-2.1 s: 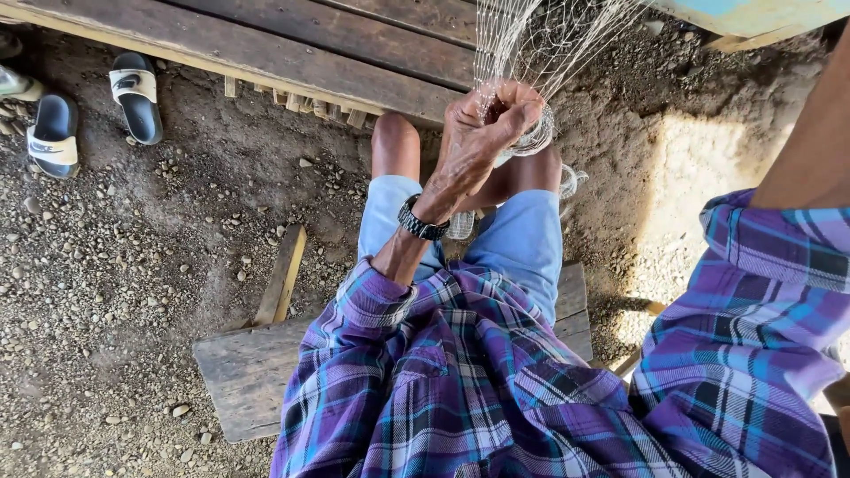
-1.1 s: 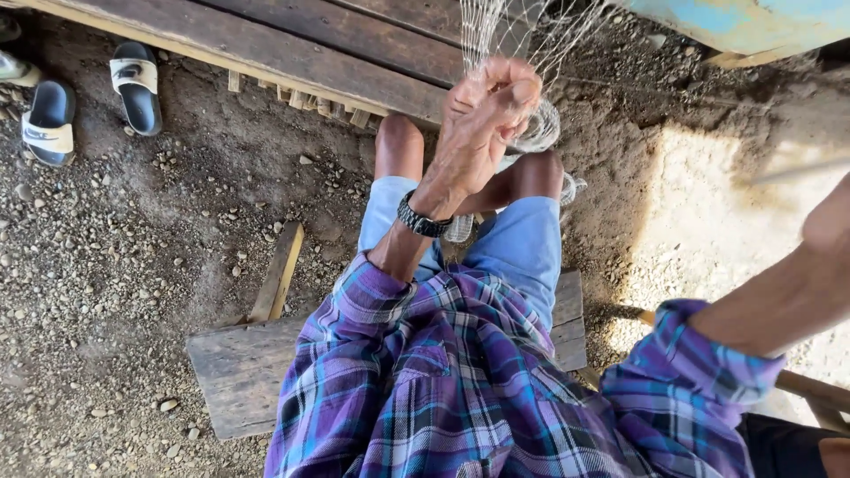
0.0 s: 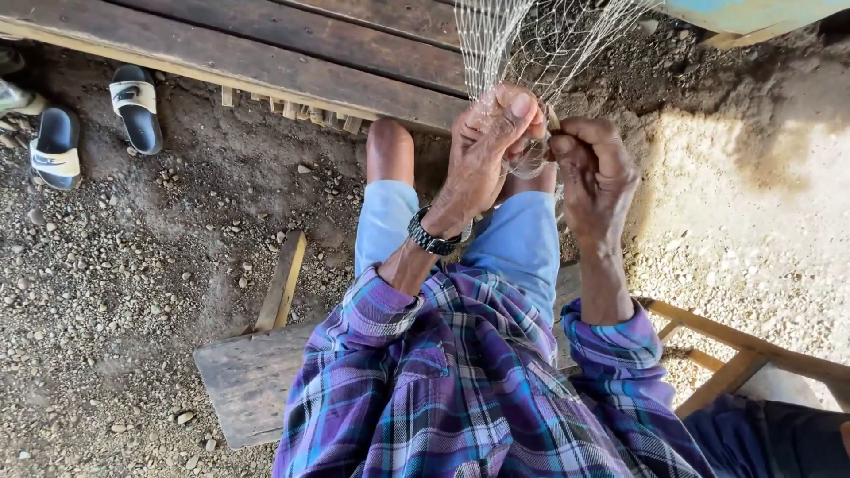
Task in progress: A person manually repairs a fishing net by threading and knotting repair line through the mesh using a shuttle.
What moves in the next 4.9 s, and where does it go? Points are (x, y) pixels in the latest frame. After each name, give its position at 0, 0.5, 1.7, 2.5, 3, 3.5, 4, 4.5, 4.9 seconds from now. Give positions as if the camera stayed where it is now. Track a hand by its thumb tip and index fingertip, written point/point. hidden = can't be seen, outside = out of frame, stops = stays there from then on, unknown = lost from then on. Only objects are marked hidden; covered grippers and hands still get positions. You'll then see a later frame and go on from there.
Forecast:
white mesh fishing net: (525, 56) (532, 60) (525, 55) (528, 45) (502, 32) (517, 40) (534, 40) (524, 38) (530, 56)
slender netting shuttle: (555, 123) hidden (598, 262) (648, 152) (704, 30) outside (611, 28) (811, 140) (680, 214)
left hand: (528, 102)/(536, 126) (536, 117)/(548, 118) (536, 113)/(555, 98) (528, 100)/(539, 89) (500, 80)/(518, 79) (517, 93)/(523, 96) (536, 85)/(529, 83) (531, 104)/(520, 107) (521, 115)/(526, 126)
right hand: (567, 137)/(567, 134) (555, 114)/(569, 104) (639, 338)/(618, 309) unknown

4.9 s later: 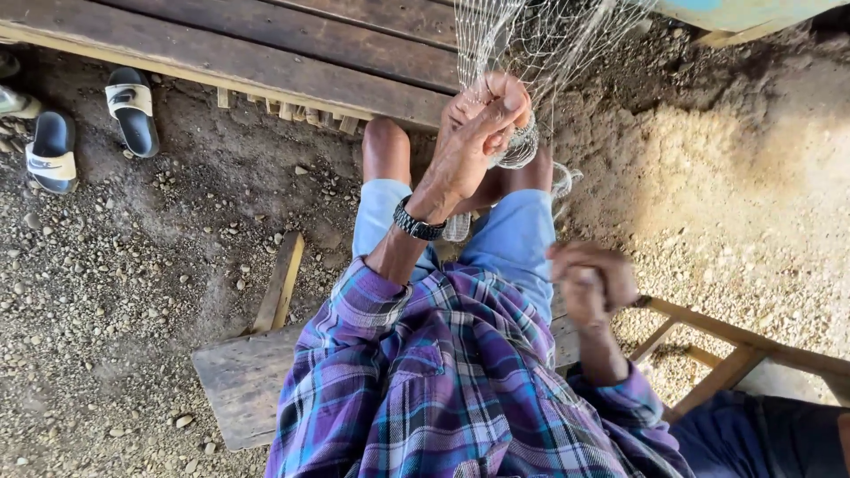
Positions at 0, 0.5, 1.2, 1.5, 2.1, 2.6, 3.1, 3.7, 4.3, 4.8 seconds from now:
white mesh fishing net: (521, 53) (533, 59) (534, 56) (522, 55) (528, 45) (532, 44) (536, 42) (542, 42) (562, 51) (541, 65)
slender netting shuttle: (671, 208) (561, 273) (470, 280) (390, 285) (584, 106) (629, 42) (590, 54) (582, 119) (512, 283) (535, 261)
left hand: (513, 112)/(518, 123) (478, 121)/(533, 102) (473, 104)/(533, 105) (484, 104)/(519, 95) (535, 116)/(535, 90) (543, 113)/(539, 101) (545, 106)/(546, 100) (551, 103)/(548, 109) (554, 109)/(555, 118) (537, 140)/(550, 107)
right hand: (593, 272)/(571, 278) (580, 269)/(567, 261) (441, 315)/(428, 295) (454, 277)/(392, 285) (585, 103)/(587, 101) (605, 64)/(596, 64) (586, 120)/(588, 89) (595, 155)/(588, 162) (526, 272)/(506, 251) (550, 247)/(531, 235)

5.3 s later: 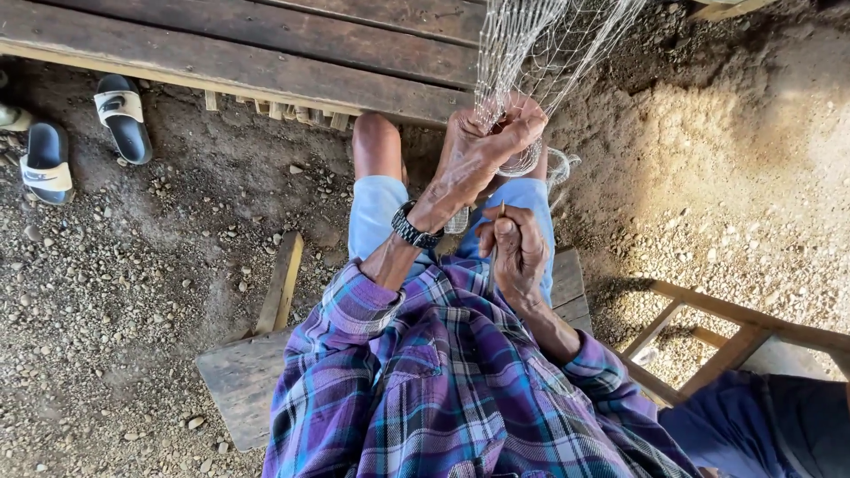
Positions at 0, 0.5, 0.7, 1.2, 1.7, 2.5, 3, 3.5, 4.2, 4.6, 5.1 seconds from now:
white mesh fishing net: (537, 61) (526, 55) (528, 56) (519, 47) (508, 46) (517, 36) (514, 34) (504, 48) (488, 46) (506, 51) (513, 41)
slender netting shuttle: (499, 242) (526, 244) (528, 247) (593, 274) (373, 290) (567, 91) (524, 237) (524, 198) (524, 151) (582, 74) (562, 126)
left hand: (542, 137)/(543, 118) (534, 116)/(535, 110) (532, 107)/(520, 116) (446, 102)/(524, 95) (453, 97)/(520, 103) (531, 115)/(520, 94) (506, 85)/(511, 85) (508, 109)/(513, 89) (498, 99)/(518, 86) (521, 117)/(527, 114) (475, 101)/(510, 96)
right hand: (505, 222)/(484, 214) (537, 221)/(521, 210) (543, 220)/(529, 214) (600, 264)/(587, 251) (406, 305)/(382, 283) (576, 93)/(576, 82) (526, 276)/(529, 299) (529, 231)/(510, 220) (529, 128)/(530, 131) (632, 51)/(643, 44) unknown

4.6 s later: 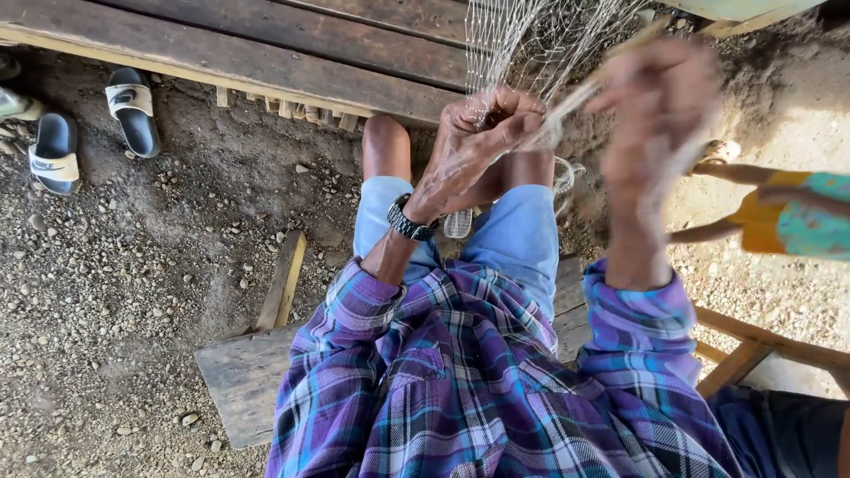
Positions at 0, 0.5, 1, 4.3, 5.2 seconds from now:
slender netting shuttle: (595, 82) (575, 131) (552, 187) (437, 260) (575, 110)
left hand: (536, 121)/(541, 118) (487, 105)/(522, 102) (529, 116)/(542, 103) (527, 150)/(532, 119) (518, 114)/(531, 102)

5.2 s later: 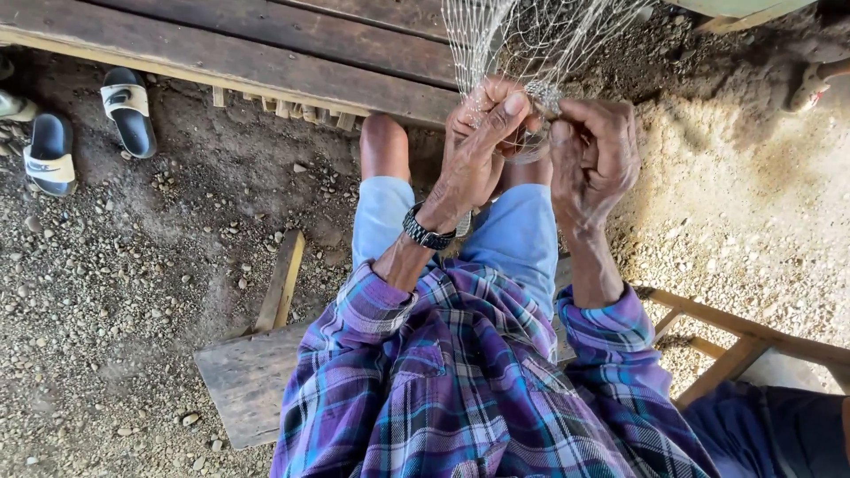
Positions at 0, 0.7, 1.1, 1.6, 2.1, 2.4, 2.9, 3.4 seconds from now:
white mesh fishing net: (515, 53) (507, 58) (519, 61) (509, 61) (529, 59) (500, 37) (492, 43) (501, 57)
slender netting shuttle: (566, 114) (561, 119) (582, 190) (610, 290) (607, 201) (605, 152) (556, 154) (543, 177)
left hand: (509, 118)/(521, 106) (513, 106)/(517, 116) (524, 125)/(534, 123) (527, 119)/(516, 122) (549, 112)/(553, 105) (516, 84)/(526, 85) (495, 76)/(508, 78) (491, 76)/(502, 82)
right hand: (566, 126)/(564, 118) (562, 122)/(566, 117) (531, 122)/(547, 142) (640, 320)/(612, 301) unknown

